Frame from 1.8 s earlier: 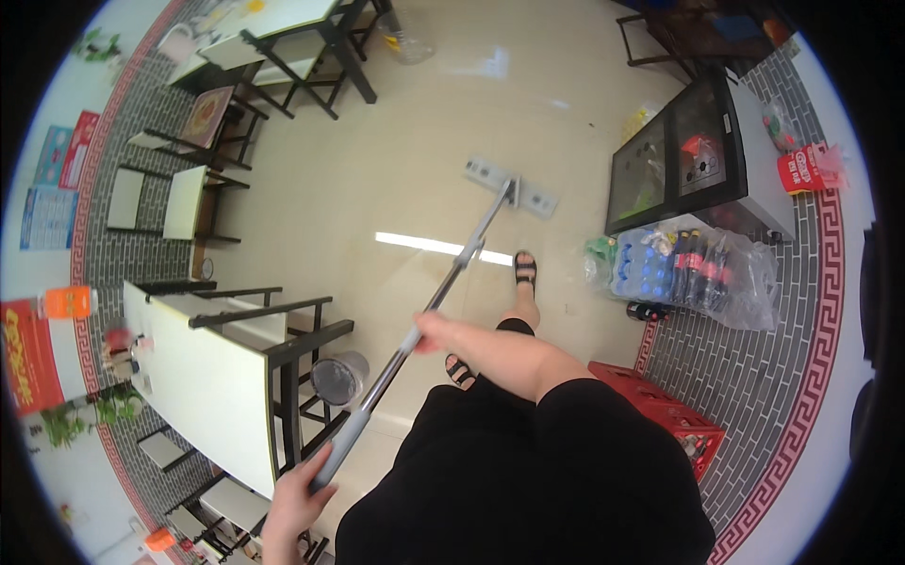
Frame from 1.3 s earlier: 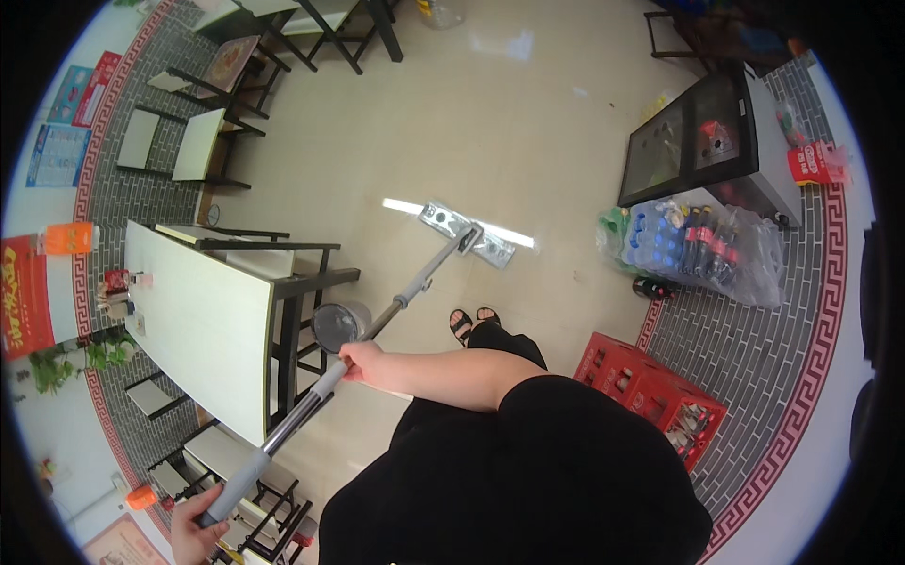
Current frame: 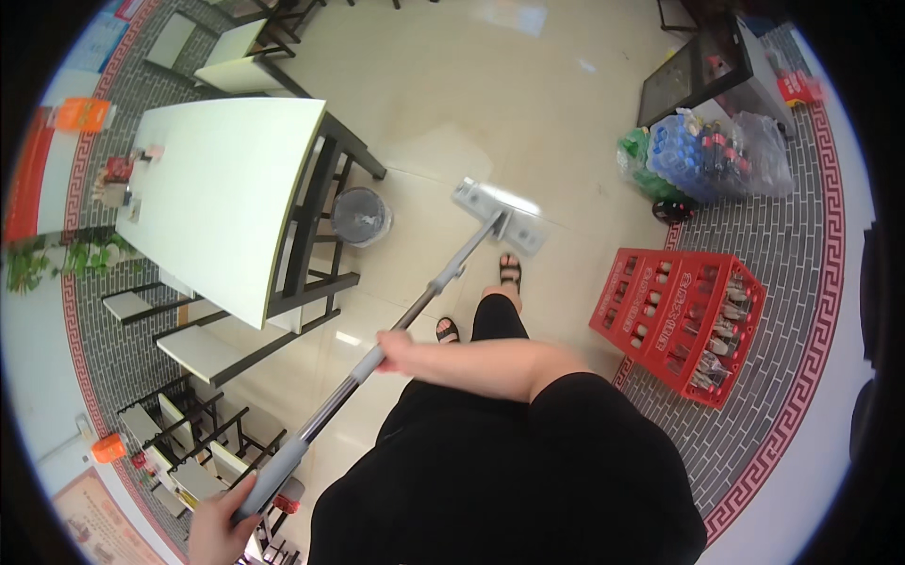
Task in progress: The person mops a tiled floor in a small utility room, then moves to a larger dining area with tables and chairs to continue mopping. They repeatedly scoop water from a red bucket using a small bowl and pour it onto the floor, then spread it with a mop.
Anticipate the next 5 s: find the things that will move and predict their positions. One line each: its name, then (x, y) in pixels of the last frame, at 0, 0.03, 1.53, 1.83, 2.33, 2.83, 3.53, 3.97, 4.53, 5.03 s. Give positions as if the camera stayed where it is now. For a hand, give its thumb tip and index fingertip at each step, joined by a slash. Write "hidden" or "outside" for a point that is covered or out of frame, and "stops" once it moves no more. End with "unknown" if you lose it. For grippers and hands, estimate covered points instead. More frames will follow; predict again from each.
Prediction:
gray flat mop with metal handle: (409, 316) (400, 331) (353, 444) (325, 465) (442, 381) (462, 431) (324, 531) (355, 497) (353, 540) outside
left hand: (252, 520)/(245, 478) (241, 537)/(233, 496) outside/(252, 541) outside/(232, 555) (359, 531)/(353, 497) (360, 543)/(364, 516) outside outside outside outside
right hand: (377, 336)/(378, 341) (365, 351)/(366, 354) (333, 435)/(338, 435) (300, 468)/(301, 467) (436, 351)/(452, 347) (452, 408)/(479, 389) (311, 509)/(336, 492) (355, 447)/(375, 425) (367, 473)/(371, 471) (320, 541)/(324, 537)

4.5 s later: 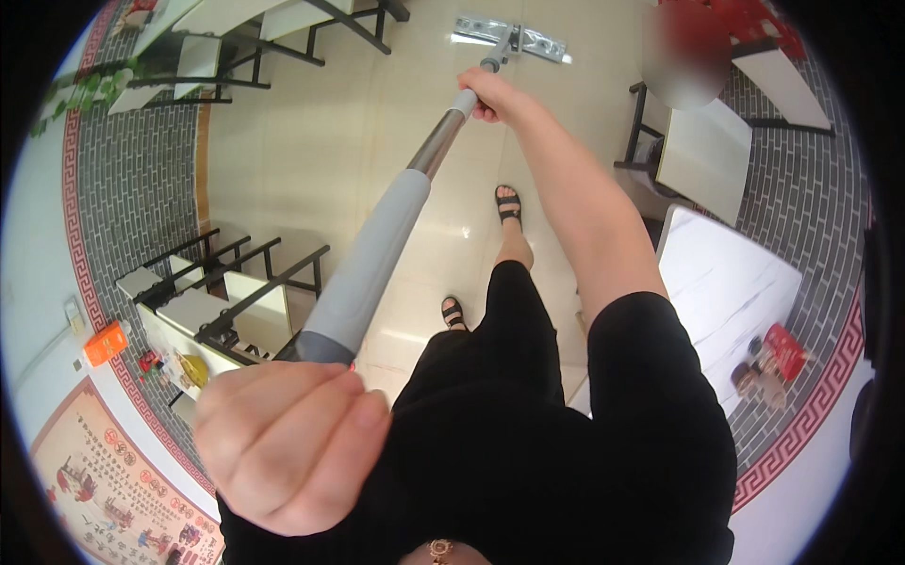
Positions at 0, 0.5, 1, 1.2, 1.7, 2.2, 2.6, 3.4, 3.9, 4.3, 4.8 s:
gray flat mop with metal handle: (468, 97) (371, 440) (380, 484) (413, 454) (457, 448) (379, 503) (366, 525) (402, 544) (392, 550) (385, 557) (429, 537)
left hand: (377, 394)/(379, 401) outside outside outside outside outside outside outside outside outside outside
right hand: (460, 83)/(464, 89) (382, 338)/(390, 336) (379, 411)/(380, 411) (413, 371)/(409, 371) (458, 351)/(454, 352) (391, 436)/(391, 434) (376, 473)/(376, 470) (404, 489)/(406, 482) (400, 503)/(403, 497) (392, 517)/(393, 515) (437, 485)/(439, 483)

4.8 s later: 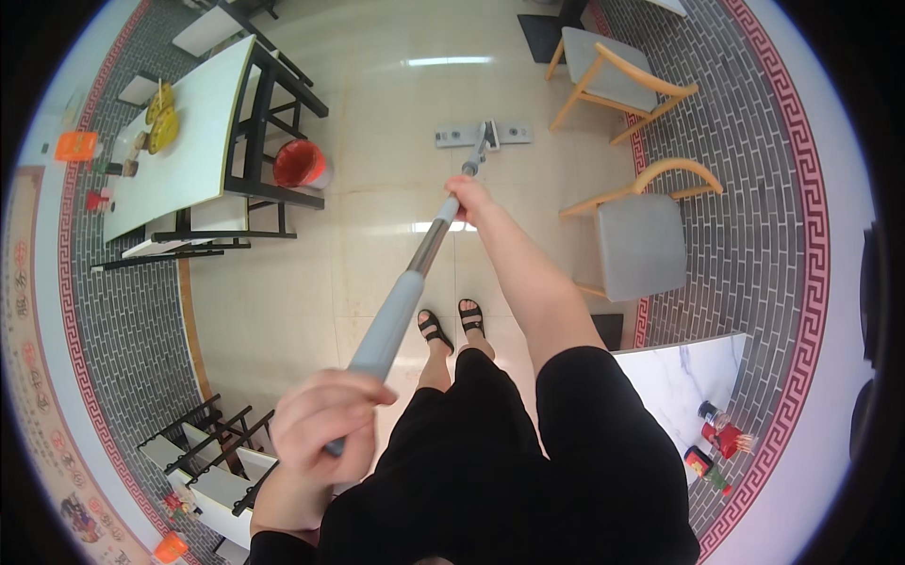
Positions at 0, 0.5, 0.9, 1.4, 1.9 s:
gray flat mop with metal handle: (448, 210) (414, 360) (375, 448) (449, 260) (406, 289)
left hand: (364, 406)/(363, 413) outside/(283, 559) outside (384, 463)/(388, 474) (231, 538)/(227, 523)
right hand: (445, 187)/(447, 182) (422, 295)/(425, 289) (393, 370)/(395, 358) (444, 219)/(445, 211) (407, 254)/(411, 245)

